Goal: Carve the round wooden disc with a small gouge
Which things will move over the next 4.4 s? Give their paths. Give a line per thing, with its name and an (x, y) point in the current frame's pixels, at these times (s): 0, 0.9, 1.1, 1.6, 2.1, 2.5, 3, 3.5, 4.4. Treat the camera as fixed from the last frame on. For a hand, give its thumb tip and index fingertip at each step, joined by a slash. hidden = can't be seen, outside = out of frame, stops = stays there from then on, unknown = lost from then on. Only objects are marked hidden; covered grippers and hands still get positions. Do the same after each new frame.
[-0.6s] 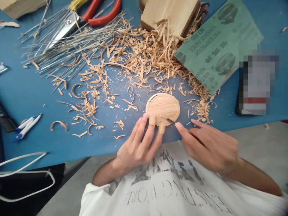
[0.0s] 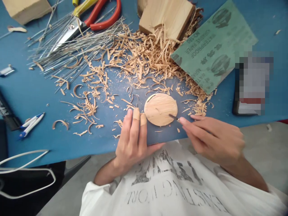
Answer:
small carving gouge: (176, 118) (183, 102) (181, 109) (202, 109) (192, 113) (183, 113) (179, 113) (179, 112) (177, 114)
left hand: (165, 142)/(145, 117) (158, 138)/(163, 128) (158, 139)/(164, 129) (159, 137)/(168, 127) (156, 134)/(166, 122) (155, 133)/(165, 121) (160, 135)/(165, 121) (161, 137)/(166, 121) (160, 137)/(165, 121)
right hand: (184, 125)/(177, 121) (190, 114)/(184, 107) (190, 115)/(185, 109) (201, 111)/(210, 108) (195, 116)/(201, 114) (194, 117)/(188, 114) (197, 116)/(185, 112) (199, 120)/(189, 106) (194, 124)/(184, 109)

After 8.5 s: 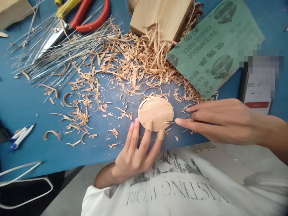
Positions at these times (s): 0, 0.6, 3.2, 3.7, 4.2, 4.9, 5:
small carving gouge: (173, 122) (179, 121) hidden (173, 123) (172, 122) stops
left hand: (158, 145)/(162, 131) (154, 141)/(161, 131) stops
right hand: (194, 125)/(178, 126) (188, 126)/(180, 125) unknown

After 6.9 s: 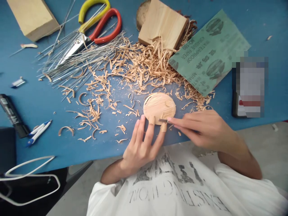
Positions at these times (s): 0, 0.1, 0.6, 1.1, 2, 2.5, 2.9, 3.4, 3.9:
small carving gouge: (166, 121) (184, 96) (183, 115) (185, 116) (185, 116) (183, 114) (182, 114) (178, 121) (178, 124)
left hand: (157, 136)/(165, 124) (156, 136)/(165, 124) (155, 135)/(168, 124) (156, 137)/(169, 126) (160, 141)/(170, 128) (161, 141)/(170, 127) (161, 141)/(170, 126) (162, 140)/(171, 125) (160, 139)/(170, 125)
right hand: (178, 120)/(170, 117) (189, 108)/(181, 98) (194, 124)/(189, 116) (198, 122)/(189, 114) (211, 113)/(191, 115) (208, 111)/(190, 114) (202, 113)/(186, 116) (195, 125)/(183, 123) (184, 132)/(183, 120)

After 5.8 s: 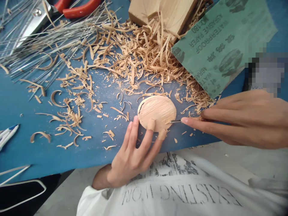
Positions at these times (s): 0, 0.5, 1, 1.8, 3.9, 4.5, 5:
small carving gouge: hidden (172, 127) (179, 125) stops

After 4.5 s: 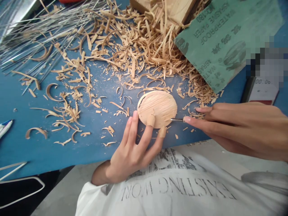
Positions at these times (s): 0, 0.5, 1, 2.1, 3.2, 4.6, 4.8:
small carving gouge: (181, 120) (181, 120) hidden (171, 125) (184, 106) (179, 123) (179, 123)
left hand: (154, 140)/(164, 128) (155, 141)/(164, 128) (154, 140)/(165, 128) (154, 140)/(164, 127) (149, 137)/(163, 129) (154, 143)/(164, 132) (153, 142)/(164, 132)

